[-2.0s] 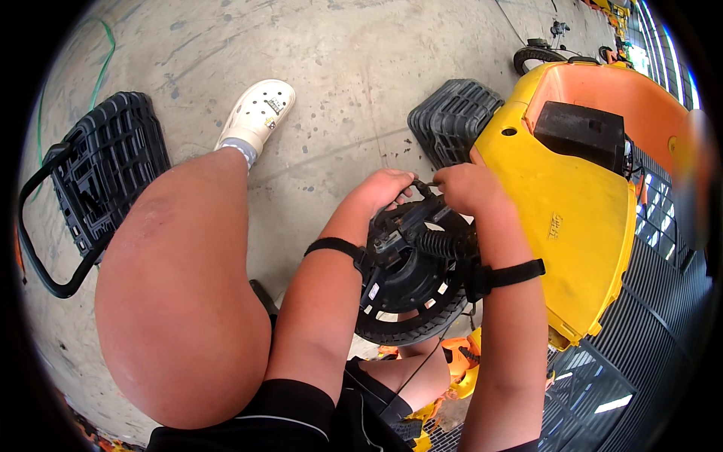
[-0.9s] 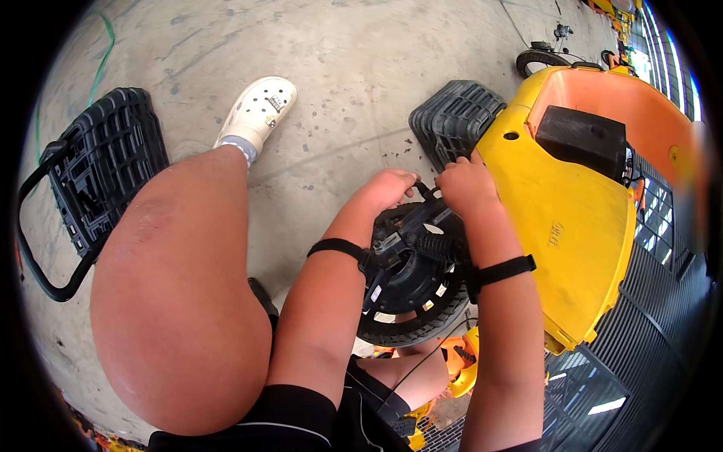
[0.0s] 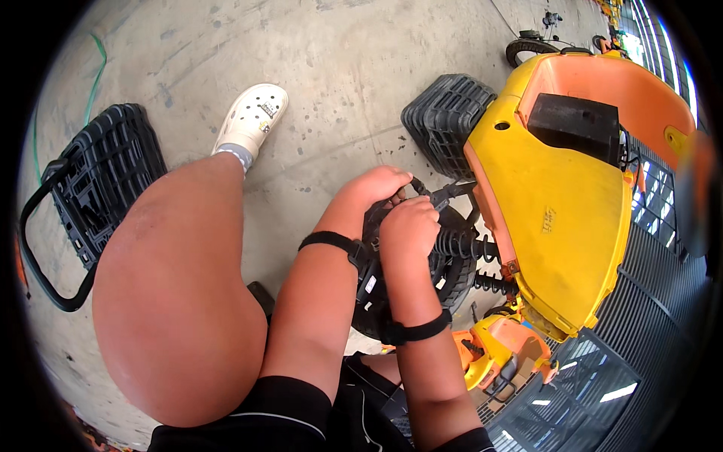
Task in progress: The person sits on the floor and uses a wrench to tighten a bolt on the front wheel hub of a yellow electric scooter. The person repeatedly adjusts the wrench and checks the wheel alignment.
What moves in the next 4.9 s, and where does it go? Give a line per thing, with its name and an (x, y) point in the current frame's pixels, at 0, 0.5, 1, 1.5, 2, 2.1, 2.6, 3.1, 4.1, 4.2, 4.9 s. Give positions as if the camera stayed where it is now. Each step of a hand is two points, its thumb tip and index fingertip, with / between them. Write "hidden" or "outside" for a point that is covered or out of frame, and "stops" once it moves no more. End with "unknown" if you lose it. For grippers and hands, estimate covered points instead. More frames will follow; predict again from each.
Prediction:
metal wrench: hidden hidden (438, 186) (440, 187) hidden hidden hidden (383, 197) (348, 138) (348, 138) (337, 130)
left hand: (415, 176)/(414, 184) (414, 175)/(417, 177) (415, 173)/(417, 176) (426, 180)/(420, 176) (427, 187)/(415, 179) (424, 177)/(413, 175) (408, 172)/(405, 177) (403, 179)/(401, 177) (336, 149)/(333, 143) (324, 148)/(322, 142) (328, 146)/(318, 142)
right hand: (410, 209)/(430, 203) (433, 204)/(438, 201) (451, 186)/(448, 191) (456, 189)/(463, 194) (460, 182)/(462, 192) (459, 182)/(460, 188) (416, 209)/(407, 210) (368, 202)/(384, 211) (388, 228)/(376, 216) (389, 238)/(381, 222) (434, 353)/(433, 336)

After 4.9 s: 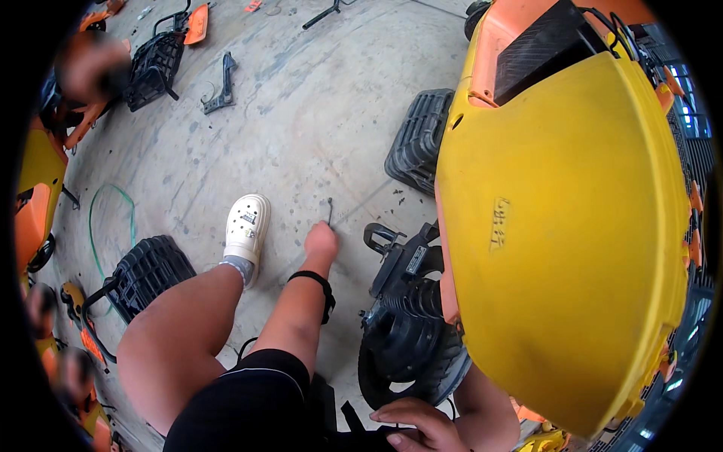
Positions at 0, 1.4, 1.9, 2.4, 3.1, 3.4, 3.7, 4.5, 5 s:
metal wrench: (330, 215) (456, 373) (401, 304) (383, 257) (400, 236) (400, 238) (407, 230) stops
left hand: (333, 231)/(324, 230) (381, 241)/(371, 215) (373, 244)/(370, 233) (376, 252)/(376, 242) (376, 252)/(383, 244) stops
right hand: (392, 435)/(383, 416) (456, 396)/(468, 364) (416, 336)/(426, 307) (398, 278)/(403, 250) (421, 235)/(416, 236) (418, 228)/(415, 234) (422, 218)/(418, 222) (405, 271)/(421, 266) (406, 214)/(417, 214)

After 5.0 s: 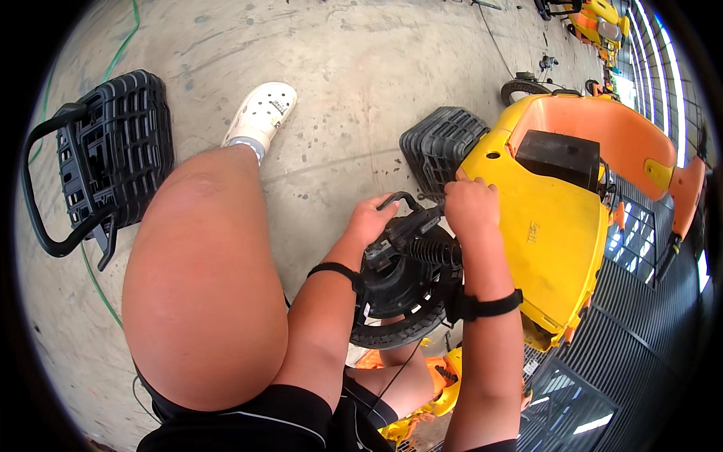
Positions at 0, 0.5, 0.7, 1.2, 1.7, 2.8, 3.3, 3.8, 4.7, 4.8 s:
right hand: (452, 193)/(454, 196) (447, 191)/(448, 194) (447, 193)/(449, 197) (417, 221)/(426, 219) (406, 222)/(417, 225) (449, 198)/(444, 200) (446, 198)/(445, 200) (400, 226)/(417, 223) (449, 200)/(443, 204) (450, 203)/(441, 202)

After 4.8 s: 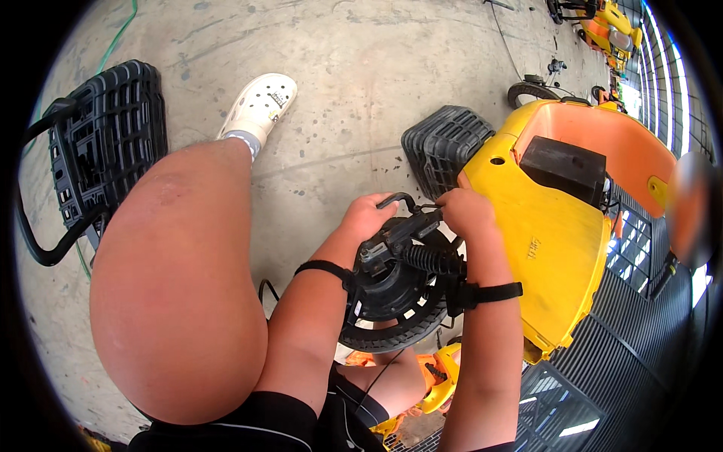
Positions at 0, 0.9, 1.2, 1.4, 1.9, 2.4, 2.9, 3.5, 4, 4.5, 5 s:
metal wrench: (430, 206) (404, 220) (406, 198) (407, 182) (431, 204) stops
right hand: (451, 209)/(442, 207) (399, 236)/(418, 226) (389, 211)/(403, 210) (423, 201)/(425, 202) (451, 202)/(440, 202) (450, 206)/(437, 202) (448, 202)/(443, 201) (443, 191)/(445, 191) (411, 235)/(426, 236) (397, 206)/(416, 214) (449, 203)/(447, 207)

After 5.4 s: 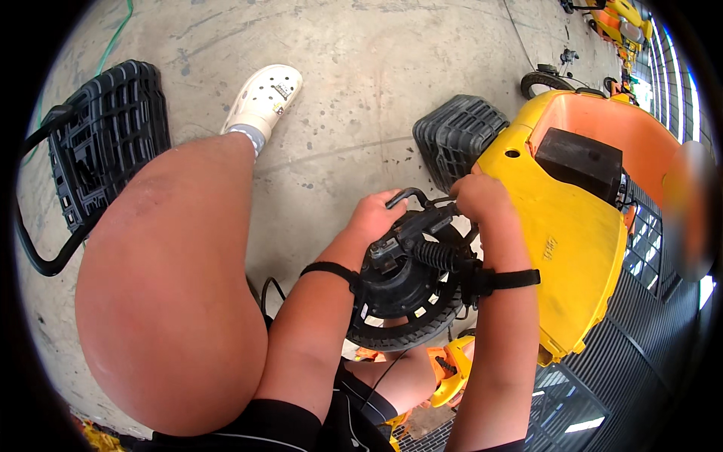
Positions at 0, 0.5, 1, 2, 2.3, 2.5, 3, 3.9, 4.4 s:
right hand: (464, 196)/(462, 196) (465, 190)/(465, 194) (414, 224)/(432, 220) (464, 198)/(456, 198) (464, 195)/(457, 198) (462, 194)/(460, 196) (420, 232)/(438, 227) (474, 199)/(466, 201) (466, 197)/(458, 201)

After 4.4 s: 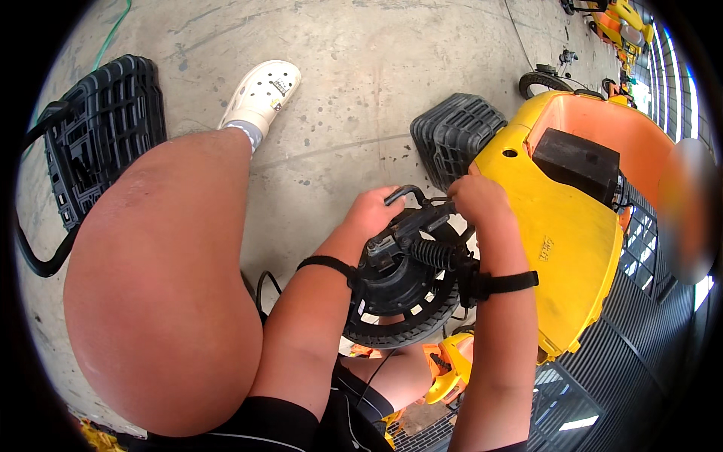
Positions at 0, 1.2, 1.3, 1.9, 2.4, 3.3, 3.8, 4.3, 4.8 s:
metal wrench: (442, 199) hidden hidden (412, 211) (422, 207) (441, 201) stops
right hand: (462, 196)/(454, 199) (452, 202)/(452, 205) (453, 201)/(453, 204) (404, 218)/(422, 219) (437, 199)/(442, 200) (455, 203)/(454, 208) (402, 209)/(417, 213) (460, 203)/(457, 205) (457, 203)/(457, 203)

